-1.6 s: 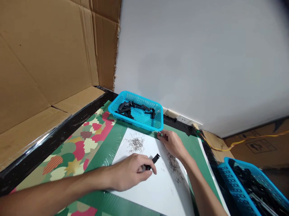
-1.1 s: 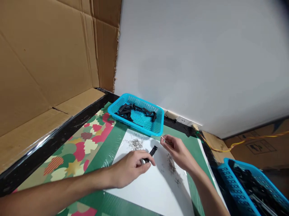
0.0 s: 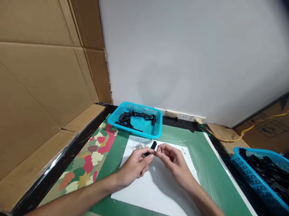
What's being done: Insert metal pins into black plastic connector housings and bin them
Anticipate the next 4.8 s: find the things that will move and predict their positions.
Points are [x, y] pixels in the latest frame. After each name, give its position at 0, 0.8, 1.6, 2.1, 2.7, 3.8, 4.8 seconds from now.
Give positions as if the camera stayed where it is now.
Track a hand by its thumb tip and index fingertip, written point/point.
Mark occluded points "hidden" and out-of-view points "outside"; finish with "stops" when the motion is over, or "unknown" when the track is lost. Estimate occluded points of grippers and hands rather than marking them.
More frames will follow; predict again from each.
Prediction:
black plastic connector housing: [151, 149] [155, 153] [155, 156] [154, 158] [152, 158] [156, 163] [157, 164]
thin metal pin: hidden [161, 180] [167, 153] [162, 155] [160, 159] [171, 146] hidden
left hand: [155, 155]/[156, 156] [156, 156]/[154, 166] [158, 160]/[160, 167] [156, 163]/[158, 171] [155, 165]/[158, 171] [155, 174]/[161, 181] [157, 172]/[158, 181]
right hand: [157, 150]/[158, 156] [161, 166]/[154, 160] [161, 149]/[162, 154] [159, 153]/[158, 157] [161, 156]/[158, 157] [166, 146]/[166, 150] [160, 151]/[164, 159]

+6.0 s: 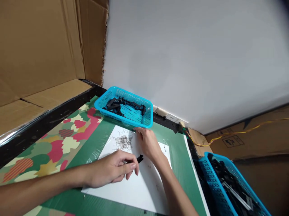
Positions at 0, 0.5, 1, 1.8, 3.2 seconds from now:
black plastic connector housing: [138, 160] [136, 162] [135, 162] [135, 163] [137, 151]
left hand: [140, 164]/[137, 175] [139, 168]/[136, 178] [137, 170]/[136, 181] [137, 172]/[137, 182] [137, 154]/[135, 152]
right hand: [139, 132]/[133, 129] [133, 131]/[131, 132] [134, 132]/[133, 134] [134, 130]/[133, 131] [155, 155]/[154, 160]

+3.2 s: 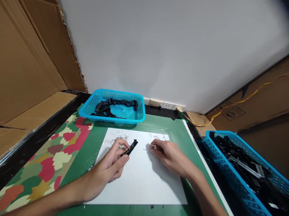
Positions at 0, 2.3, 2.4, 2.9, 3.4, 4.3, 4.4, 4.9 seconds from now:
black plastic connector housing: hidden hidden hidden [132, 96] [132, 138] [132, 141] stops
thin metal pin: hidden hidden hidden [150, 145] [148, 145] [146, 147] [148, 147] [144, 149]
left hand: [129, 153]/[130, 151] [137, 106]/[136, 101] unknown
right hand: [154, 148]/[153, 153] [227, 164]/[218, 159] [212, 158]/[206, 159] [151, 147]/[147, 147] [147, 148]/[144, 152] [146, 152]/[146, 155] [147, 151]/[147, 155] [144, 154]/[140, 154]

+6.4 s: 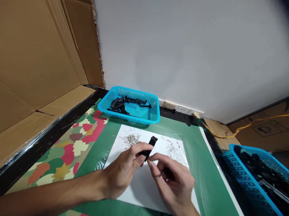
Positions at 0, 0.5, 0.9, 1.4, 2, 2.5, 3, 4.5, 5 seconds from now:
black plastic connector housing: [148, 149] [149, 148] [149, 150] [152, 150] [153, 159] [148, 160] [147, 160] [161, 182] [149, 164]
thin metal pin: hidden hidden hidden [161, 159] [157, 158] [153, 157] [151, 157] [151, 140] [148, 139]
left hand: [142, 158]/[150, 147] [141, 156]/[151, 144] [142, 148]/[149, 142] [147, 153]/[146, 143] [147, 161]/[148, 159] [146, 161]/[146, 162] [146, 161]/[147, 161] [151, 186]/[158, 187] [146, 169]/[152, 166]
right hand: [151, 161]/[149, 163] [153, 161]/[147, 162] [155, 159]/[150, 149] [161, 153]/[154, 152] [166, 150]/[156, 146] [154, 150]/[156, 154] [152, 151]/[156, 154] [147, 140]/[147, 142] [145, 140]/[146, 143]

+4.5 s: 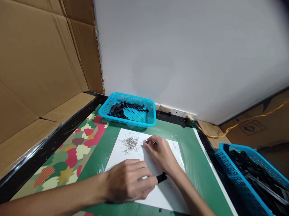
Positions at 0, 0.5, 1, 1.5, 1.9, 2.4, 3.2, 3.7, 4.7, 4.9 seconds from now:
black plastic connector housing: [158, 179] [148, 163] [143, 142] [146, 151] [144, 141] [144, 142] [148, 152] stops
thin metal pin: [149, 142] [146, 141] [148, 150] [152, 155] [153, 152] [157, 150] [154, 149] stops
left hand: [150, 183]/[155, 183] [145, 167]/[150, 164] [145, 152]/[146, 153] [147, 158]/[148, 162] [143, 149]/[143, 154] [144, 150]/[143, 154] [146, 154]/[145, 159] [146, 158]/[146, 163] stops
right hand: [145, 142]/[145, 144] [144, 142]/[144, 145] [150, 150]/[150, 150] [148, 155]/[151, 153] [146, 150]/[146, 153] [151, 146]/[151, 149] [154, 151]/[151, 153] stops

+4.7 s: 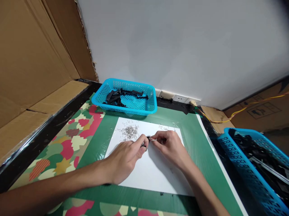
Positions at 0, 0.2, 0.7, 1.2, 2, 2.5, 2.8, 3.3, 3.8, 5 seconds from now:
black plastic connector housing: [147, 140] [147, 140] [147, 140] [149, 140] [148, 141] [148, 138] [158, 154] hidden hidden hidden
thin metal pin: [154, 139] [155, 139] [164, 129] [157, 128] hidden hidden hidden hidden hidden [160, 147]
left hand: [146, 146]/[145, 151] [146, 145]/[145, 150] [147, 144]/[145, 150] [147, 144]/[145, 150] [145, 143]/[144, 149] [143, 139]/[143, 144] [153, 152]/[152, 156] [145, 123]/[144, 119] [125, 88]/[124, 91] [146, 102]/[140, 103]
right hand: [154, 140]/[150, 141] [155, 140]/[149, 140] [161, 126]/[156, 128] [154, 125]/[154, 129] [154, 129]/[152, 134] [156, 141]/[152, 143] [165, 153]/[164, 157] [250, 145]/[241, 146] [241, 131]/[227, 129] [166, 150]/[161, 154]

